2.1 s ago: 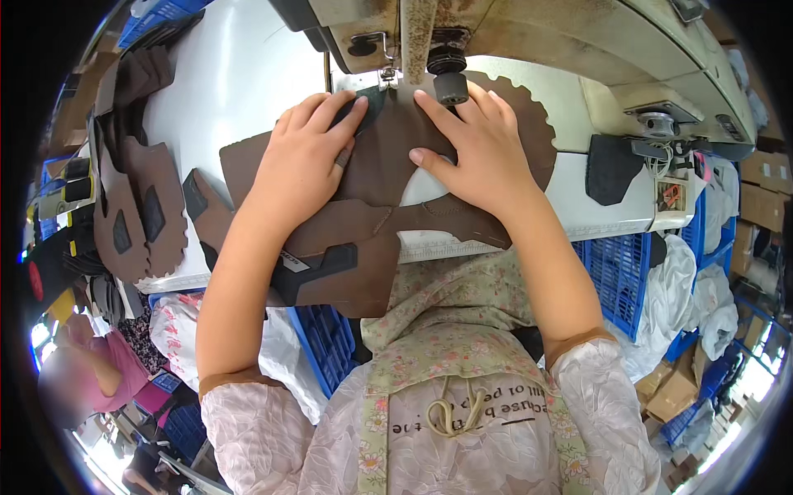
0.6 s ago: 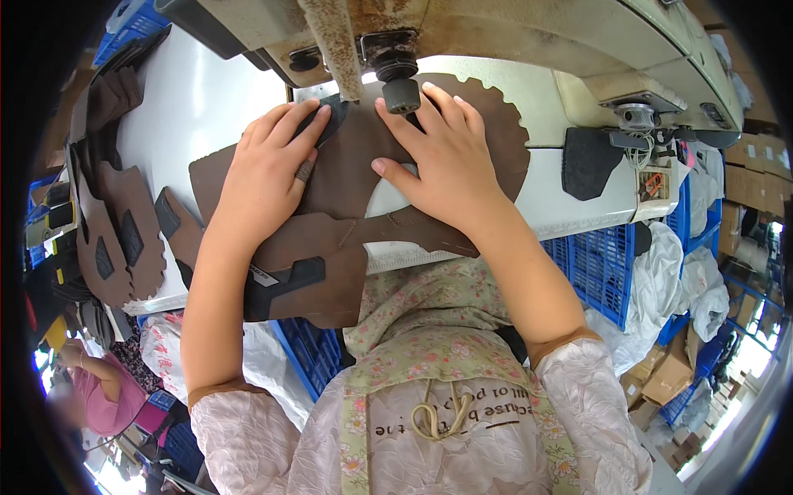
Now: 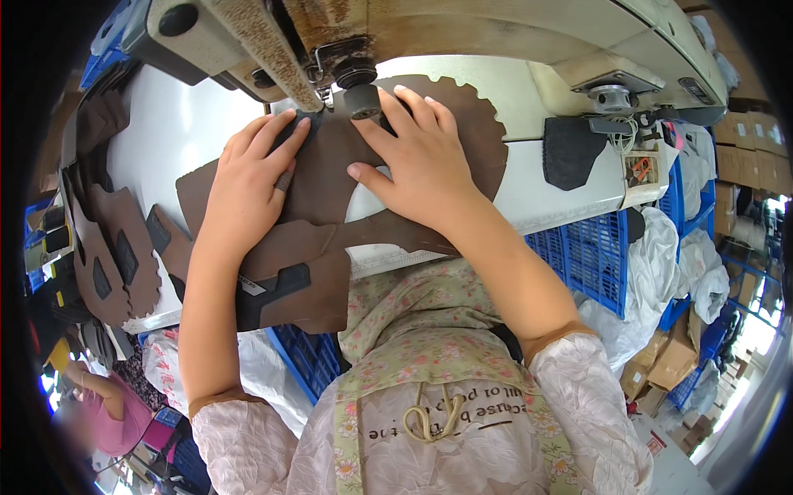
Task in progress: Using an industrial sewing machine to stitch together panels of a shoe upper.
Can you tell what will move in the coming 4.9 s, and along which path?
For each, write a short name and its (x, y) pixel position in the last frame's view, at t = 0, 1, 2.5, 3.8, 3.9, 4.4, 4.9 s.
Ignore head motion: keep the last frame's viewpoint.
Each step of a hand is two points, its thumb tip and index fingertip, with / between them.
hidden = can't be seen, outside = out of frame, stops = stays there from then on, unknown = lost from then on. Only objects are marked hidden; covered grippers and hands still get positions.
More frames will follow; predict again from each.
brown leather shoe upper with dark panels: (325, 198) (322, 196) (338, 190) (353, 184) (354, 184) (361, 178) (362, 176)
left hand: (273, 165)/(305, 123) (266, 172)/(299, 123) (285, 196)/(312, 148) (317, 192)/(326, 152) (313, 192)/(323, 150) (325, 176)/(334, 138) (328, 173)/(331, 148)
right hand: (357, 171)/(358, 116) (355, 170)/(356, 115) (380, 133)/(371, 97) (388, 212)/(383, 185) (389, 215)/(385, 185) (393, 190)/(391, 169) (397, 188)/(393, 166)

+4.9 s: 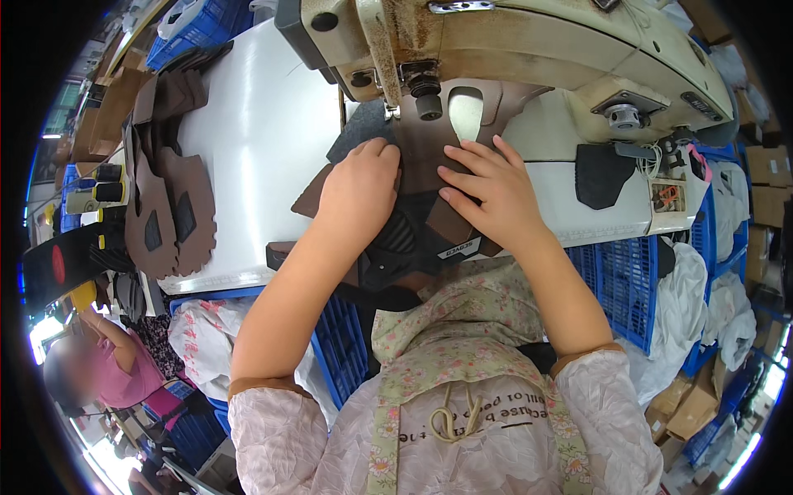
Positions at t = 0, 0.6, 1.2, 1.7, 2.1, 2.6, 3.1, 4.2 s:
brown leather shoe upper with dark panels: (418, 181) (418, 172) (410, 168) (402, 160) (395, 155) (386, 155) (392, 154) (402, 157)
left hand: (388, 175)/(393, 154) (389, 166)/(390, 154) (377, 165)/(381, 140) (368, 164)/(371, 139) (355, 167)/(360, 138) (352, 162)/(355, 133) (366, 166)/(364, 140) (387, 206)/(379, 146)
right hand: (447, 193)/(444, 175) (448, 177)/(442, 156) (437, 171)/(433, 152) (429, 166)/(428, 143) (426, 161)/(427, 135) (404, 172)/(423, 131) (408, 161)/(426, 124) (431, 148)/(425, 120)

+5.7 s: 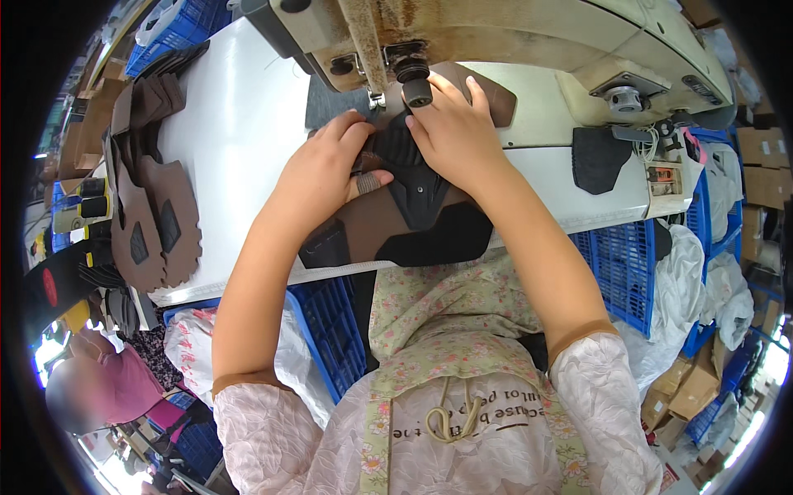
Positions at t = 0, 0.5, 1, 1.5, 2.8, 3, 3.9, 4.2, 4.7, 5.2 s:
brown leather shoe upper with dark panels: (392, 136) (392, 131) (395, 129) (397, 124) (390, 115) stops
left hand: (389, 178)/(369, 130) (358, 165)/(359, 117) (391, 165)/(374, 123) (413, 165)/(381, 122) (345, 153)/(364, 128) (339, 154)/(362, 130) (332, 153)/(361, 131) (333, 151)/(357, 130) (325, 149)/(356, 127) (329, 138)/(355, 116)
right hand: (412, 121)/(412, 94) (407, 115)/(409, 95) (405, 114)/(407, 93) (415, 106)/(417, 100) (399, 170)/(381, 149) (400, 170)/(382, 147) (404, 173)/(383, 146) (399, 174)/(380, 148) (394, 171)/(377, 145) (390, 167)/(370, 141)

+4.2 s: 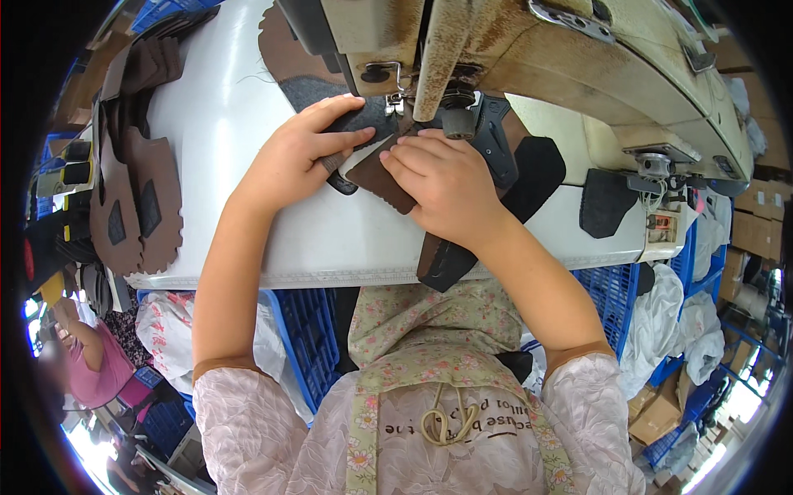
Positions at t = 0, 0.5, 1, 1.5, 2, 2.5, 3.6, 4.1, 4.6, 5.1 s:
left hand: (338, 151)/(367, 132) (329, 147)/(367, 129) (334, 136)/(367, 117) (339, 124)/(368, 106) (329, 124)/(368, 101) (327, 134)/(361, 112) (322, 149)/(371, 121) (320, 139)/(362, 117) stops
right hand: (406, 188)/(390, 158) (401, 184)/(388, 154) (397, 178)/(380, 148) (385, 163)/(377, 134) (383, 157)/(376, 132) (390, 164)/(379, 138) (407, 167)/(403, 137) (398, 169)/(395, 140) (392, 169)/(392, 141) (391, 169)/(391, 139)

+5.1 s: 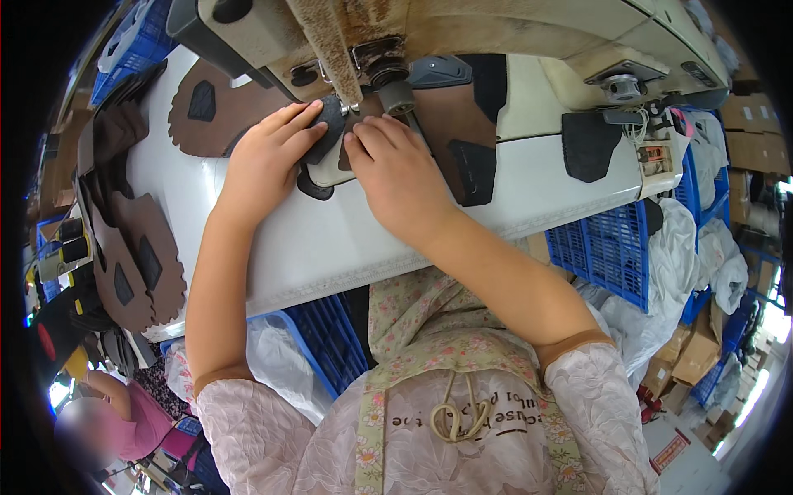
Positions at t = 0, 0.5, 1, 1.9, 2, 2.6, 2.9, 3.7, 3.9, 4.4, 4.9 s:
brown leather shoe upper with dark panels: (356, 114) (355, 113) (344, 112) (350, 115) (350, 113) (350, 110) (347, 107) (343, 102) stops
left hand: (288, 155)/(317, 125) (282, 154)/(315, 123) (278, 157)/(312, 123) (286, 161)/(319, 125) (286, 161)/(319, 124) (288, 167)/(323, 135) (294, 167)/(324, 140) (295, 169)/(326, 141) (299, 168)/(330, 139) (317, 148)/(334, 127) (318, 143)/(337, 120)
right hand: (362, 166)/(354, 137) (355, 166)/(351, 140) (355, 165)/(348, 136) (368, 158)/(364, 142) (369, 158)/(366, 142) (377, 151)/(362, 136) (382, 152)/(372, 141) (386, 134)/(371, 129) (388, 133)/(372, 130) (385, 122)/(369, 121) (379, 123)/(366, 118)

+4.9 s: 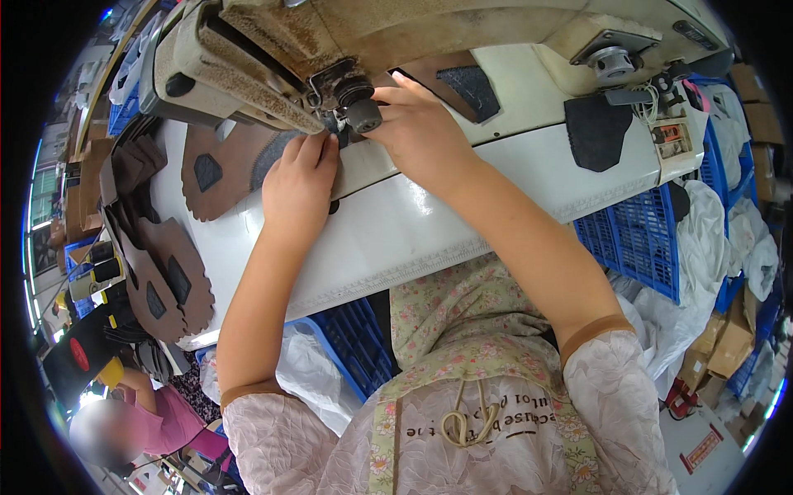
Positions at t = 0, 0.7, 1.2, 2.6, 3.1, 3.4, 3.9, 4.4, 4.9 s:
brown leather shoe upper with dark panels: (337, 116) (335, 113) (334, 108) (329, 99) (329, 96) (327, 96) (327, 94) stops
left hand: (322, 160)/(337, 135) (311, 164)/(330, 138) (314, 161)/(333, 132) (315, 144)/(333, 118) stops
right hand: (377, 134)/(365, 130) (377, 127)/(361, 125) (377, 125)/(361, 123) (381, 118)/(366, 115) (380, 118)/(363, 114) (379, 120)/(363, 118) (381, 117)/(364, 113) (379, 118)/(364, 116) (395, 134)/(378, 124)

